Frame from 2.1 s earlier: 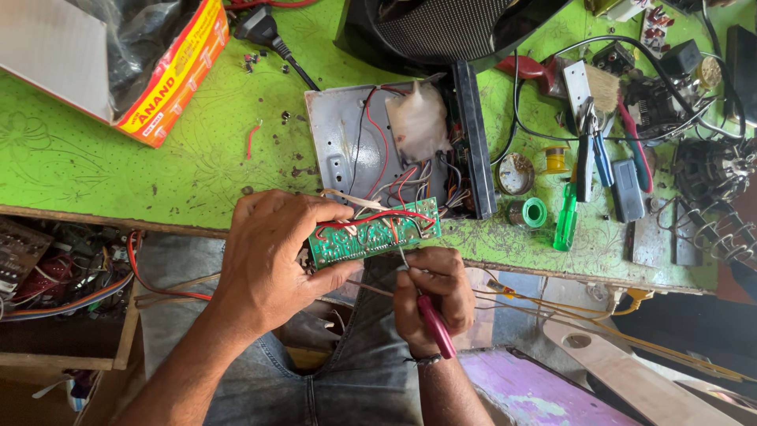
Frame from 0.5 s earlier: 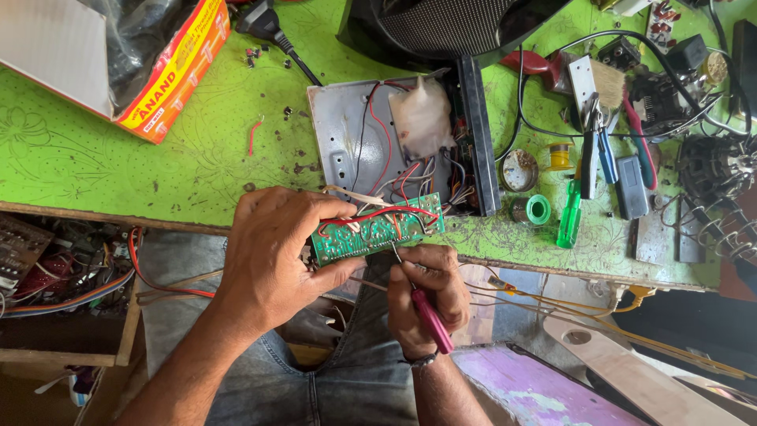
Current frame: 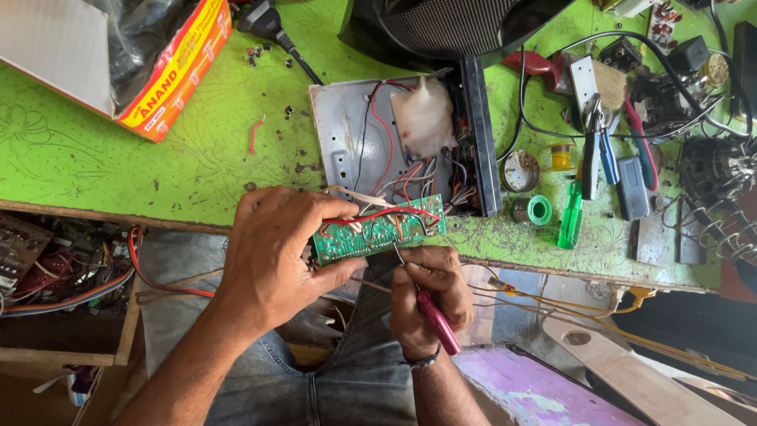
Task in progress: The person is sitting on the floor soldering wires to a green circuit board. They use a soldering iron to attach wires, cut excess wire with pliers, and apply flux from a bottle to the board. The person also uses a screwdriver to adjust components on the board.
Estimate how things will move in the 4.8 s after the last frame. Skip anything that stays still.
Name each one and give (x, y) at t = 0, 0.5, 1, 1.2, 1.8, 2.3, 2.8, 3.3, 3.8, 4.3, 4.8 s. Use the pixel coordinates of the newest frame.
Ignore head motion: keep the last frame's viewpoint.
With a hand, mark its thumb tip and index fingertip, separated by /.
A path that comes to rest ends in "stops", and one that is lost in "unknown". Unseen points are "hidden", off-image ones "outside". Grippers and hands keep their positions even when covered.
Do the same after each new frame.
maroon-handled screwdriver: (431, 312) (422, 315) (423, 316) (423, 316) (425, 315) (427, 312) (424, 314) (425, 314) (421, 312) (409, 319) (392, 322)
right hand: (401, 268)/(411, 273) (391, 271)/(404, 275) (394, 272)/(403, 277) (391, 270)/(404, 276) (389, 273)/(402, 278) (393, 271)/(404, 276) (390, 273)/(399, 276) (390, 271)/(400, 276) (387, 270)/(397, 274) (380, 270)/(391, 278) (361, 275)/(376, 286)

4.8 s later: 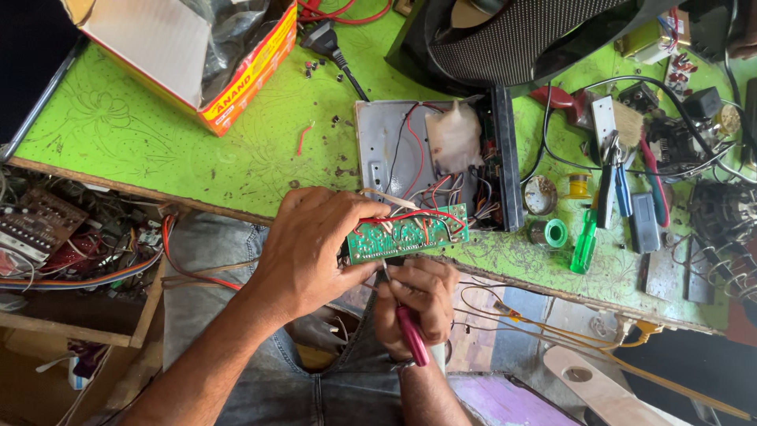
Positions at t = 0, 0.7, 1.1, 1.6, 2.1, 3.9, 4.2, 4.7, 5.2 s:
maroon-handled screwdriver: (408, 325) (406, 325) (405, 324) (541, 166) stops
pink and blue toothbrush: (653, 174) (653, 174) (653, 174) (653, 174) hidden (618, 187) (628, 202) (538, 214) (526, 220)
left hand: (378, 265)/(384, 208) (382, 260)/(385, 208) (379, 260)/(378, 208) (346, 286)/(328, 241) (322, 343)/(320, 331) unknown
right hand: (382, 280)/(394, 291) (376, 277)/(385, 281) (369, 283)/(378, 284) (603, 191)/(624, 174) (673, 141)/(673, 144) (610, 210)/(577, 208) (610, 218)/(602, 208) (524, 203)/(523, 214) (521, 210)/(525, 211)

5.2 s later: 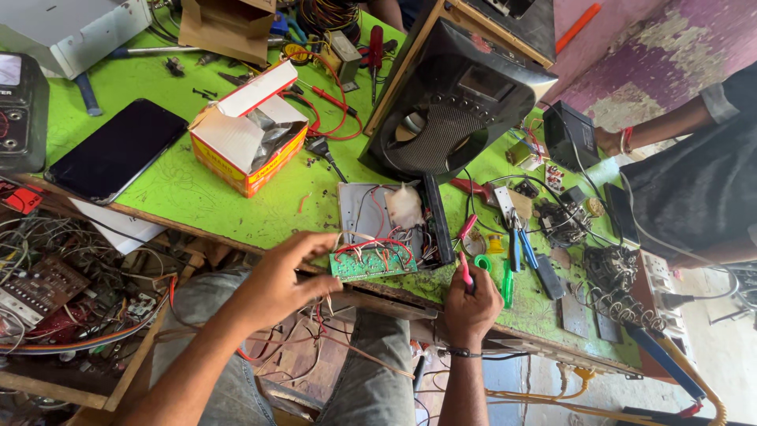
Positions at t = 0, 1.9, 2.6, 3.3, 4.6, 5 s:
pink and blue toothbrush: (466, 275) (478, 283) (405, 305) (419, 299) (388, 309) (408, 304)
white squeeze bottle with blue collar: hidden (464, 81) (311, 252) (326, 237) (304, 223) (313, 170)
left hand: (333, 282)/(330, 241) (464, 158)/(451, 78) (290, 279)/(313, 231) (306, 224)/(308, 224) (301, 249)/(298, 206) (332, 201)/(305, 154)
right hand: (462, 267)/(465, 269) (470, 296)/(474, 289) (421, 315)/(409, 311) (419, 318)/(427, 300) (398, 323)/(404, 301) (412, 321)/(418, 299)

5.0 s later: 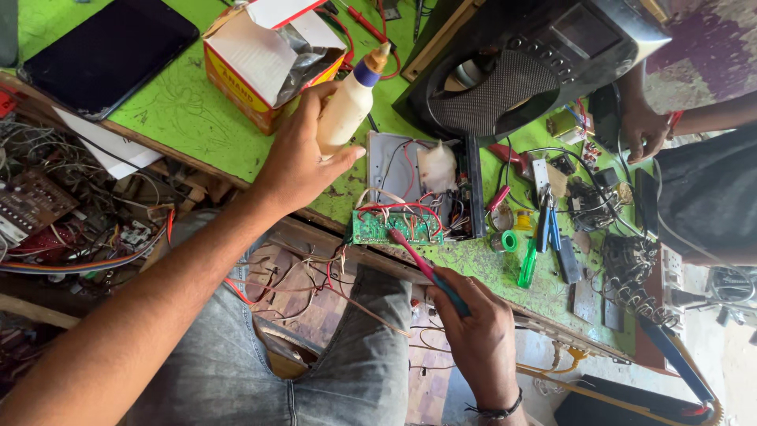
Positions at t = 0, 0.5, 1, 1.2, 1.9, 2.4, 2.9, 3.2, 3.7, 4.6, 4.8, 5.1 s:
pink and blue toothbrush: (428, 272) (429, 271) (429, 278) (414, 272) (423, 273) (419, 274) (418, 274) (426, 276) (400, 279) (382, 282) (428, 277) (410, 283)
white squeeze bottle with blue collar: (344, 110) (330, 127) (326, 130) (326, 130) (326, 130) (325, 117) (336, 117) (327, 127) stops
left hand: (360, 149)/(337, 89) (352, 165)/(325, 93) (354, 235)/(334, 186) (376, 256)/(365, 204) (372, 258)/(361, 207) (365, 97)/(354, 72) (367, 97)/(356, 83) (359, 120)/(326, 73) (371, 261)/(367, 215) (369, 265)/(379, 223) stops
right hand: (430, 290)/(439, 268) (431, 289)/(440, 268) (431, 292)/(437, 268) (424, 286)/(424, 264) (424, 290)/(426, 267) (425, 292)/(429, 268) (425, 290)/(427, 268) (432, 294)/(435, 272) (409, 299)/(407, 274) (404, 310)/(397, 282) (424, 299)/(421, 283) (411, 310)/(414, 285)

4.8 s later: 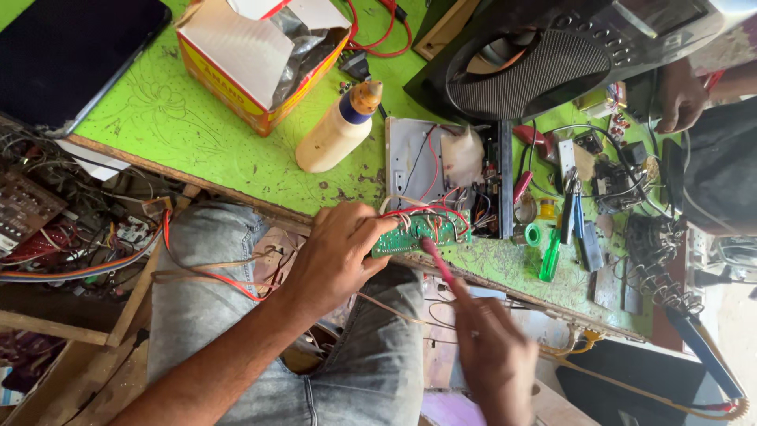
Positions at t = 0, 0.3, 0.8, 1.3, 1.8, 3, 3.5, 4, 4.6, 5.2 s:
pink and blue toothbrush: (450, 279) (428, 283) (423, 281) (454, 280) (460, 305) (456, 296) (444, 299) (445, 299) (467, 292) (460, 287)
white squeeze bottle with blue collar: (336, 133) (336, 133) (336, 133) (336, 133) (336, 133) (338, 170) (381, 160) (382, 162) (424, 151) (437, 150)
left hand: (383, 264)/(393, 223) (382, 263)/(391, 223) (380, 257)/(387, 220) (379, 255)/(384, 219) (381, 256)/(383, 214) (352, 204)/(358, 196) (363, 213)/(375, 190) (369, 219)/(381, 196) (404, 209)/(415, 189) (416, 212)/(427, 192)
right hand: (445, 302)/(442, 286) (431, 311)/(434, 286) (435, 301)/(440, 276) (454, 297)/(460, 274) (464, 323)/(472, 301) (456, 320)/(467, 297) (444, 320)/(455, 296) (443, 321)/(453, 296) (466, 310)/(477, 288) (460, 303)/(468, 283)

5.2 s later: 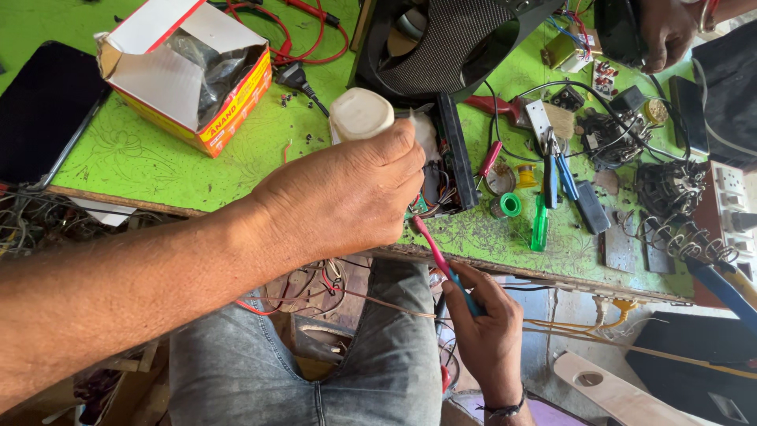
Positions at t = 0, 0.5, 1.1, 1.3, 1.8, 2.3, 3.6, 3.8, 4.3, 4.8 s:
green circuit board: (420, 206) (420, 206) (420, 206) (420, 206) (420, 206) (420, 206) (370, 208) stops
pink and blue toothbrush: (446, 267) (449, 268) (445, 268) (443, 268) (435, 271) (420, 272) (402, 275) (404, 277) (396, 270) (381, 274)
white squeeze bottle with blue collar: (365, 130) (381, 130) (301, 160) (294, 163) (296, 190) (280, 150) (284, 156) stops
left hand: (359, 195)/(367, 173) (370, 186)/(384, 161) (311, 202)/(313, 179) (303, 209)/(307, 185) (283, 203)/(284, 159) (315, 169)/(272, 117) (354, 258)/(340, 209) stops
right hand: (448, 284)/(455, 262) (451, 287)/(459, 265) (447, 287)/(455, 264) (446, 288)/(455, 265) (438, 290)/(445, 267) (425, 293)/(431, 266) (406, 295)/(402, 270) (411, 294)/(408, 268) (407, 290)/(403, 262) (391, 300)/(390, 274)

